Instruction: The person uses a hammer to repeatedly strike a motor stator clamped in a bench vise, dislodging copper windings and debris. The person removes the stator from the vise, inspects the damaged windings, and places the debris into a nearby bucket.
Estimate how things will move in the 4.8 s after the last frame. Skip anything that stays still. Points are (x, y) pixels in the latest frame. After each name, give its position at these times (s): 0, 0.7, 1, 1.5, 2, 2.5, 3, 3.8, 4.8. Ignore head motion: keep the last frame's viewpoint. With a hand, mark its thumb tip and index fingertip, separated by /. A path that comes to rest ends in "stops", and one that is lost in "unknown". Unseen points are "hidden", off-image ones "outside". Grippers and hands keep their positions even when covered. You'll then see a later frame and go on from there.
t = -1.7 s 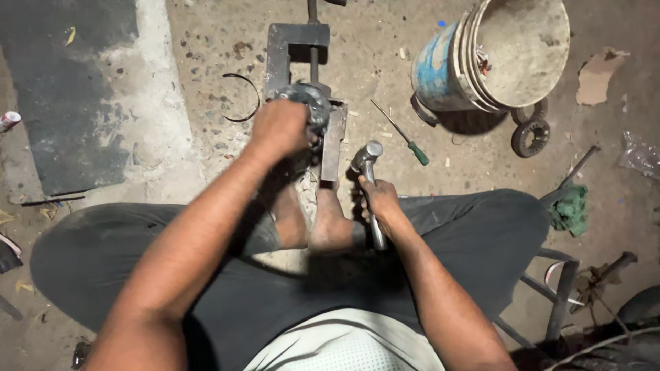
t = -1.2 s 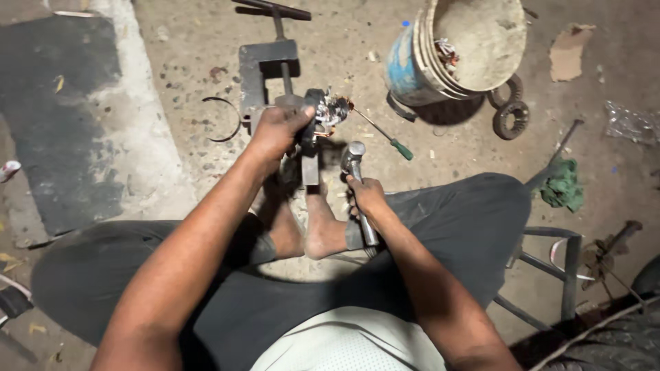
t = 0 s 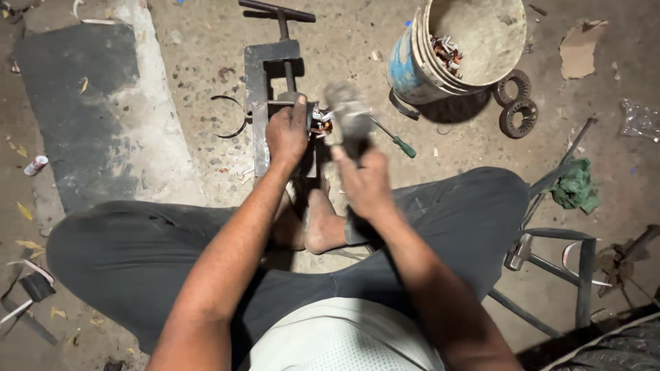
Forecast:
round motor stator with windings: (307, 116) (296, 117) (282, 115) (277, 117) (285, 125) (288, 127) (286, 123) (284, 126) (281, 126)
steel-handled hammer: (354, 134) (359, 175) (357, 174) (349, 175) (346, 175) (345, 175) (344, 172) stops
left hand: (303, 99)/(301, 124) (285, 95)/(294, 106) (296, 118)/(273, 119) (314, 124)/(292, 117) (275, 117)/(261, 102) (285, 118)/(262, 103) (276, 115)/(256, 99) (271, 122)/(252, 123) (272, 121)/(249, 116)
right hand: (336, 150)/(342, 163) (346, 167)/(348, 175) (345, 166)/(347, 175) (336, 166)/(339, 178) (333, 166)/(336, 180) (331, 164)/(336, 176) (330, 165)/(334, 176) (330, 164)/(334, 176) (330, 157)/(333, 167)

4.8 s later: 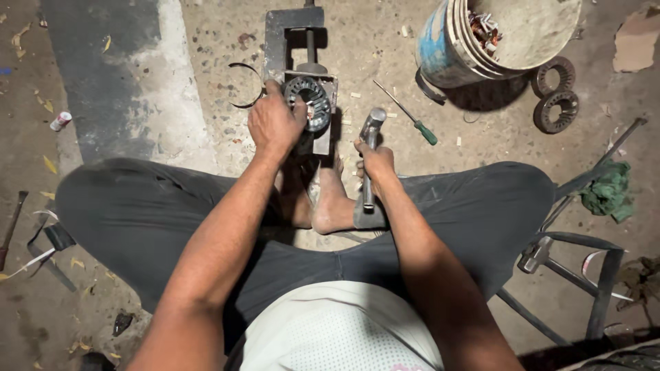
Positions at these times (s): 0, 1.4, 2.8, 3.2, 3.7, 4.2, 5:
round motor stator with windings: (307, 104) (310, 103) (312, 100) (311, 95) (311, 114) (391, 125) (358, 165)
steel-handled hammer: (370, 155) (380, 126) (356, 138) (376, 148) (361, 175) (375, 177) (375, 177)
short metal punch: hidden hidden (277, 83) hidden hidden hidden (438, 141)
left hand: (299, 98)/(276, 92) (304, 99)/(285, 94) (288, 86)/(275, 85) (314, 125)/(315, 111) (312, 115)/(308, 102) (377, 140)/(372, 123) (349, 132)/(365, 142)
right hand: (356, 140)/(359, 151) (371, 127)/(367, 141) (347, 132)/(350, 141) (365, 144)/(364, 149) (359, 138)/(363, 149) (425, 107)/(405, 109) (365, 150)/(376, 134)

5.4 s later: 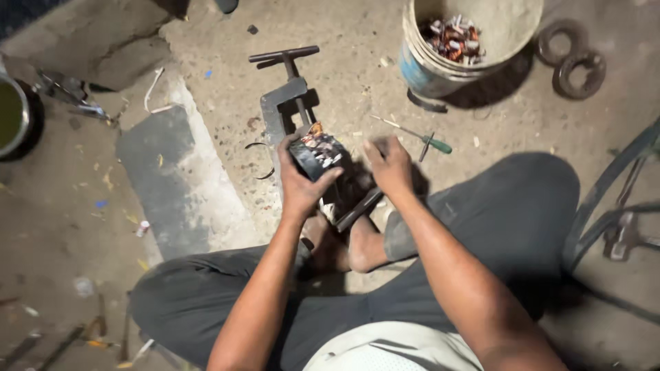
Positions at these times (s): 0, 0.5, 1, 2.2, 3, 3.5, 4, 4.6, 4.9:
round motor stator with windings: (318, 155) (328, 158) (326, 153) (325, 148) (324, 151) (330, 155) (326, 164) (326, 155) (332, 143)
steel-handled hammer: (360, 209) (363, 206) (379, 139) (394, 168) (372, 186) (369, 172) (416, 158) (381, 182) (387, 166)
left hand: (339, 174)/(299, 139) (349, 184)/(309, 135) (346, 183)/(301, 128) (338, 163)/(317, 153) (329, 153)/(326, 161) (328, 153)/(322, 164) (316, 155)/(314, 174) (318, 150)/(311, 166) (337, 147)/(324, 152)
right hand: (367, 147)/(376, 146) (355, 192)/(369, 203) (386, 140)/(387, 147) (390, 178)/(394, 193) (363, 179)/(370, 194) (364, 178)/(372, 182) (396, 174)/(396, 184) (374, 183)/(380, 195) (381, 170)/(384, 180)

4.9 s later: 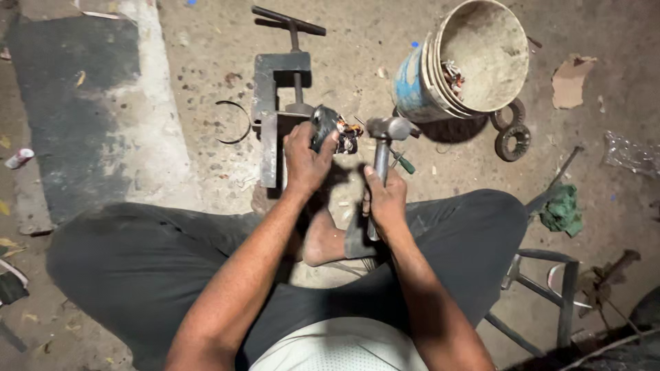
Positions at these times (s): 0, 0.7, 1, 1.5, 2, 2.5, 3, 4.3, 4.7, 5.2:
round motor stator with windings: (330, 131) (324, 134) (311, 136) (322, 139) (320, 134) (315, 135) (317, 125) (320, 139) (324, 135) (334, 134)
steel-handled hammer: (381, 167) (369, 170) (375, 173) (334, 185) (329, 188) (347, 168) (394, 158) (372, 171) (324, 198) (324, 198)
left hand: (335, 137)/(318, 138) (317, 118)/(312, 140) (302, 113)/(304, 136) (315, 115)/(312, 139) (311, 111)/(310, 136) (309, 111)/(307, 135) (317, 116)/(305, 134) (313, 110)/(309, 136) (330, 116)/(318, 130) (334, 114)/(322, 130)
right hand: (369, 169)/(368, 180) (364, 178)/(367, 181) (374, 180)/(375, 191) (344, 189)/(348, 194) (347, 196)/(356, 191) (356, 176)/(365, 188) (388, 169)/(387, 185) (366, 179)/(368, 187) (358, 156)/(356, 158) (342, 150)/(345, 147)

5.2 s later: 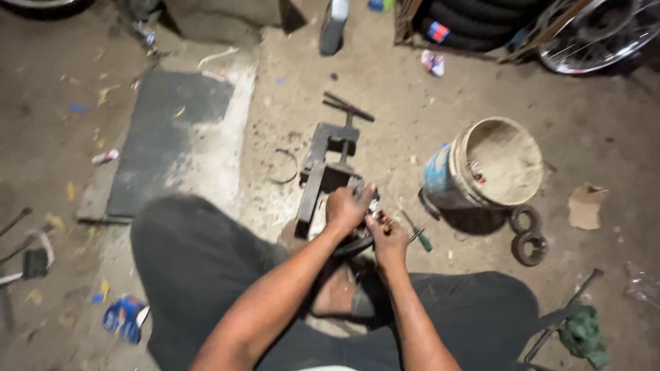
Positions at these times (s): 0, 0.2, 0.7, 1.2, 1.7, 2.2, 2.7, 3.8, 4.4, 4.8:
round motor stator with windings: (367, 204) (370, 205) (383, 222) (300, 159) (354, 192) (360, 202) (366, 204) (353, 219) (306, 166) (297, 179)
clump of copper winding scraps: hidden hidden (394, 235) (417, 221) (400, 217) (385, 214) stops
left hand: (372, 187)/(358, 199) (373, 188)/(363, 193) (373, 195)/(364, 200) (285, 131)/(297, 135) (350, 163)/(351, 165) (350, 169)/(344, 192) (356, 169)/(352, 194) (351, 180)/(366, 200) (282, 143)/(312, 152) (273, 155)/(301, 163)
right hand: (371, 219)/(373, 218) (379, 218)/(374, 221) (377, 244)/(389, 251) (421, 226)/(429, 226) (363, 208)/(368, 211) (351, 216)/(361, 223) (367, 216)/(372, 226) (365, 222)/(365, 224) (366, 228)/(369, 226) (349, 244)/(349, 241)

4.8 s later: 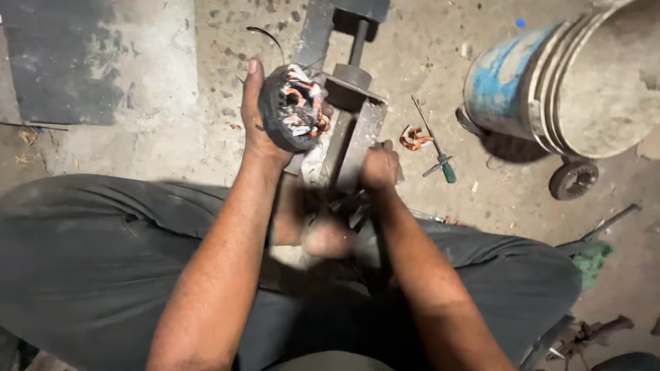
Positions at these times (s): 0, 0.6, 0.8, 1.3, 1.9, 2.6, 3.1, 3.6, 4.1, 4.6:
round motor stator with windings: (295, 107) (292, 99) (300, 105) (304, 105) (303, 106) (304, 100) (320, 103) (366, 149) (386, 186) (391, 182)
clump of copper winding scraps: (415, 137) (415, 137) (415, 137) (415, 137) (415, 137) (451, 106) hidden hidden hidden hidden
left hand: (246, 58)/(302, 74) (242, 61)/(303, 68) (249, 62)/(308, 69) (257, 62)/(315, 63) (256, 64)/(315, 67) (260, 58)/(318, 64) (275, 53)/(333, 67) (356, 98)/(381, 114) (391, 139)/(408, 158) (403, 175)/(395, 128)
right hand: (368, 161)/(368, 156) (355, 156)/(365, 140) (324, 163)/(335, 156) (324, 120)/(330, 112) (404, 153)/(406, 144) (447, 106)/(465, 104) (640, 120)/(649, 117) (399, 147)/(384, 156) (420, 168)/(416, 182) (431, 144)/(412, 164)

